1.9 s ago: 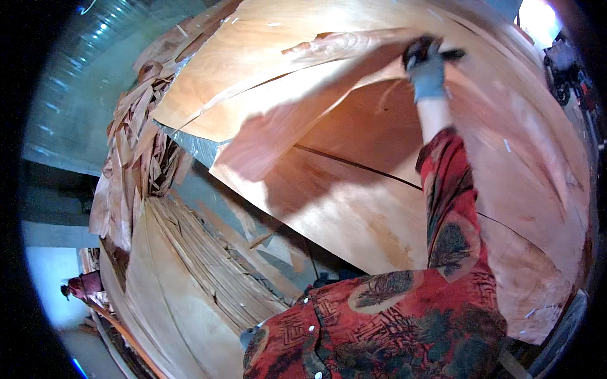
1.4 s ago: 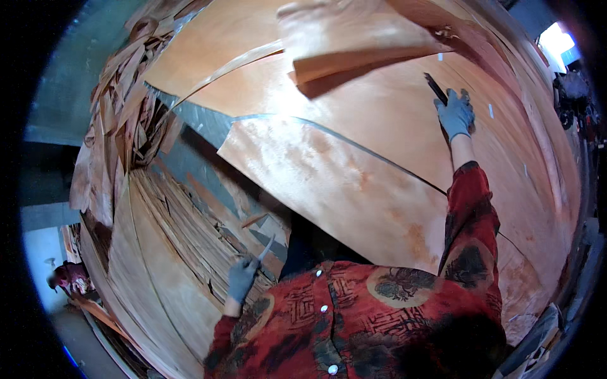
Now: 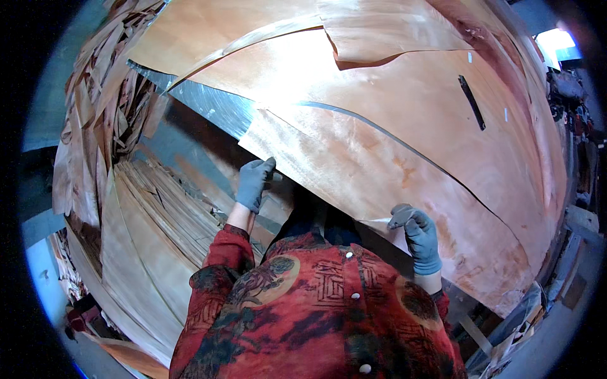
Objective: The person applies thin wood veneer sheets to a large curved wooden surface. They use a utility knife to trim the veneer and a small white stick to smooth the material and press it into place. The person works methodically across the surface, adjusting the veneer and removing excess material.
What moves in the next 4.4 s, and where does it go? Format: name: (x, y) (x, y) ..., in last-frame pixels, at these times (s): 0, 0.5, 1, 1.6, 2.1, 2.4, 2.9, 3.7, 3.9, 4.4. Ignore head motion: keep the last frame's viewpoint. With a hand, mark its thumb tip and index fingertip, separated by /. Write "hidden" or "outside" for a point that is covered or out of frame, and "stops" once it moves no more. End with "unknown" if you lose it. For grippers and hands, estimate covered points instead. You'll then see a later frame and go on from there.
white tape strip: (387, 221) (386, 203) (372, 175) (370, 173) (367, 176) (368, 168) (346, 158) (333, 166) (335, 159) (355, 177)
long flat stained veneer sheet: (379, 175) (380, 173) (396, 172) (396, 179) (396, 180) (398, 182) (402, 184) (398, 208) stops
left hand: (274, 157)/(275, 167) (275, 154)/(276, 165) (277, 162)/(269, 157) (317, 156)/(302, 124) (312, 155)/(294, 127) (315, 149)/(297, 117) (316, 153)/(304, 120) (305, 133)/(312, 103) (301, 132)/(312, 103) (333, 137)/(341, 99)
right hand: (410, 221)/(398, 223) (387, 180)/(378, 186) (373, 143)/(364, 149) (370, 141)/(362, 149) (365, 150)/(360, 156) (365, 139)/(358, 147) (336, 120)/(330, 128) (319, 117)/(322, 132) (326, 117)/(331, 128) (367, 123)/(360, 139)

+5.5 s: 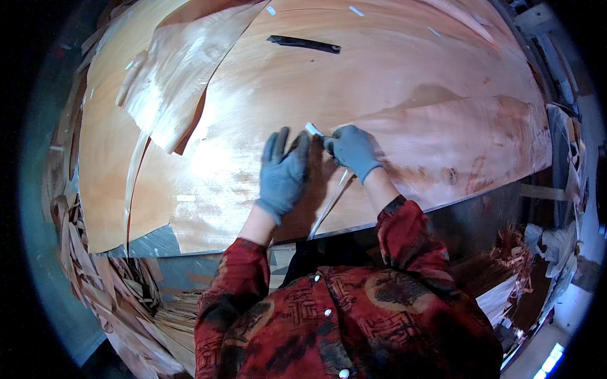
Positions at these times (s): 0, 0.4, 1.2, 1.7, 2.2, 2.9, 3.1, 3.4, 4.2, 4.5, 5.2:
white tape strip: (340, 188) (352, 192) (393, 177) (401, 181) (458, 144) (456, 143) (472, 139) (495, 141) (504, 134) (514, 127) (514, 131)
left hand: (299, 165)/(301, 134) (314, 166)/(323, 134) (394, 138)/(404, 113) (396, 136)/(406, 118) (416, 121)/(429, 98) (448, 111)/(458, 95) (447, 112)/(457, 95) (454, 113)/(467, 98) (490, 112)/(498, 100) (497, 105)/(506, 93) (513, 110)/(518, 105)
right hand: (322, 138)/(334, 149) (346, 149)/(353, 158) (399, 124)/(402, 135) (418, 144)/(417, 141) (467, 103)/(465, 109) (463, 108)/(458, 113) (475, 113)/(474, 117) (502, 112)/(499, 116) (504, 111)/(504, 117) (520, 105)/(519, 110) (519, 111)/(517, 115)

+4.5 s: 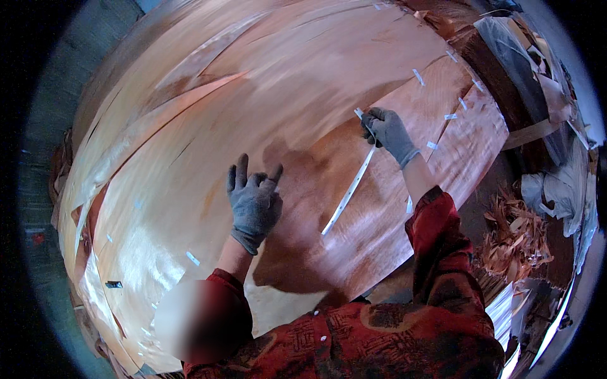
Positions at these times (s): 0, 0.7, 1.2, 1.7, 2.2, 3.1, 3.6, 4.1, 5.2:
black utility knife: (114, 284) (114, 284) (114, 284) (114, 284) (114, 284) (114, 284) (114, 284) (113, 282) (64, 302)
white tape strip: (358, 177) (372, 173) (356, 188) (259, 292) (211, 373) (155, 374) (149, 281) hidden (105, 321)
curled ragged veneer sheet: (91, 199) (91, 199) (91, 199) (91, 199) (91, 199) (91, 199) (91, 199) (91, 199) (84, 291)
left hand: (271, 196)/(277, 160) (351, 136)/(362, 116) (367, 147)/(367, 121) (268, 312)/(272, 279) (189, 374)/(190, 368) (147, 372)/(141, 368) (142, 339)/(130, 336) (141, 343)/(133, 337) (141, 341)/(128, 337)
right hand: (360, 118)/(363, 128) (369, 126)/(376, 129) (370, 180)/(370, 177) (276, 297)/(268, 297) (201, 369)/(202, 367) (154, 369)/(157, 368) (137, 271)/(140, 266) (126, 276)/(123, 269) (73, 296)/(68, 279)

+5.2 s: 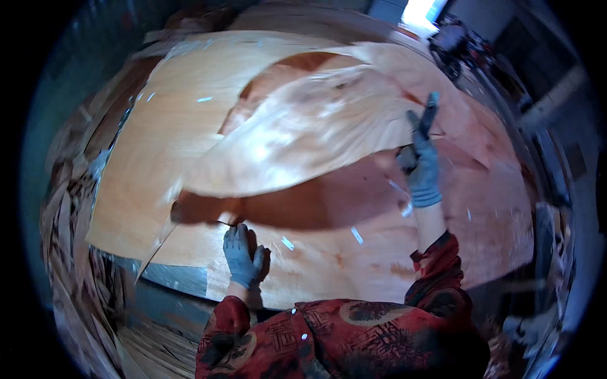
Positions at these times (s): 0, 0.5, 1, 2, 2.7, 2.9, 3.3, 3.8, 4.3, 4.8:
black utility knife: (428, 117) (330, 231) (427, 254) (364, 264) (339, 207) (303, 207) (208, 262) (190, 269) (264, 292) (276, 230)
curled ragged veneer sheet: (313, 123) (297, 155) (276, 159) (323, 195) (233, 162) (211, 144) (242, 197) (218, 213) (227, 219) (170, 197)
left hand: (260, 249)/(238, 227) (196, 217)/(206, 209) (174, 219)/(184, 210) (129, 180)/(136, 167) (135, 172)/(145, 166) (104, 143)/(112, 136) (101, 213)/(108, 203) (151, 221)/(156, 222) (151, 220)/(162, 213) (119, 193)/(131, 183)
right hand: (413, 130)/(409, 112) (319, 243)/(317, 225) (404, 257)/(429, 246) (370, 254)/(369, 246) (353, 215)/(356, 203) (333, 208)/(329, 195) (232, 253)/(234, 252) (211, 261)/(211, 255) (283, 288)/(284, 269) (314, 235)/(298, 211)

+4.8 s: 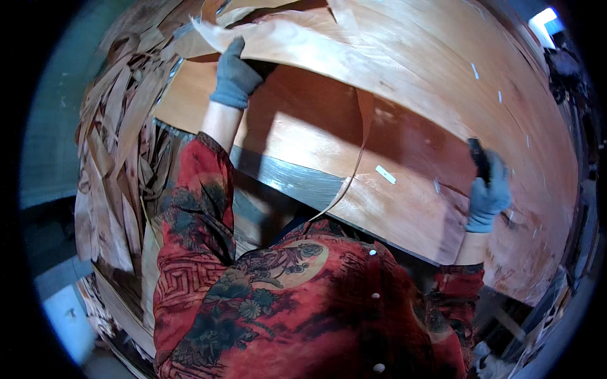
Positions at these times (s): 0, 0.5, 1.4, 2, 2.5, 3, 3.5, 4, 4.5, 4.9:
black utility knife: (480, 159) (530, 93) (531, 221) (401, 169) (448, 202) (474, 224) (490, 239) (470, 254) (436, 274) (457, 211)
curled ragged veneer sheet: (346, 62) (371, 15) hidden (543, 105) (494, 91) (445, 165) (416, 154) (381, 135) (386, 135) (400, 99)
left hand: (238, 39)/(256, 34) (200, 29)/(223, 20) unknown
right hand: (487, 179)/(488, 150) (547, 118)/(546, 87) (534, 212)/(551, 206) (458, 172)/(462, 162) (516, 143)/(520, 137) (515, 247)/(519, 241) (480, 249)/(479, 238) (439, 271)/(439, 263) (475, 259)/(461, 262) (440, 218)/(459, 198)

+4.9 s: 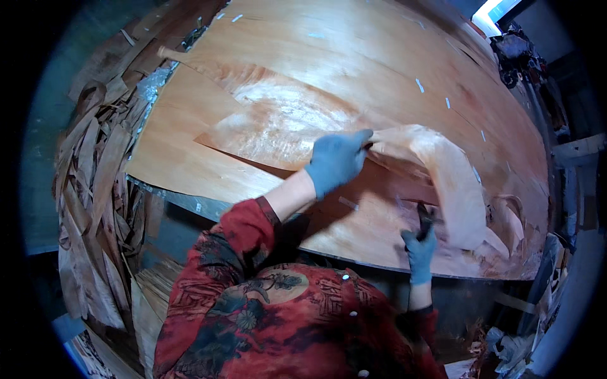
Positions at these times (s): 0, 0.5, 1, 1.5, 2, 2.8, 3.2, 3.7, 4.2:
black utility knife: (424, 220) (405, 142) (388, 177) (364, 220) (336, 264) (373, 212) (396, 225) stops
curled ragged veneer sheet: (351, 133) (348, 29) (219, 187) (252, 127) (251, 198) (298, 158) (311, 166) (313, 166) (312, 148)
left hand: (365, 149)/(369, 135) outside (107, 79)/(114, 74) (97, 35)/(101, 22) (109, 41)/(126, 14) (318, 225)/(338, 213) (325, 233)/(342, 222) (321, 227)/(339, 214) (324, 233)/(343, 220)
right hand: (409, 230)/(423, 208) (418, 150)/(419, 146) (461, 293)/(463, 294) (434, 301)/(434, 297) (326, 284)/(330, 257) (361, 217)/(367, 218) (333, 247)/(386, 255) (315, 241)/(343, 253) (299, 275)/(302, 275)

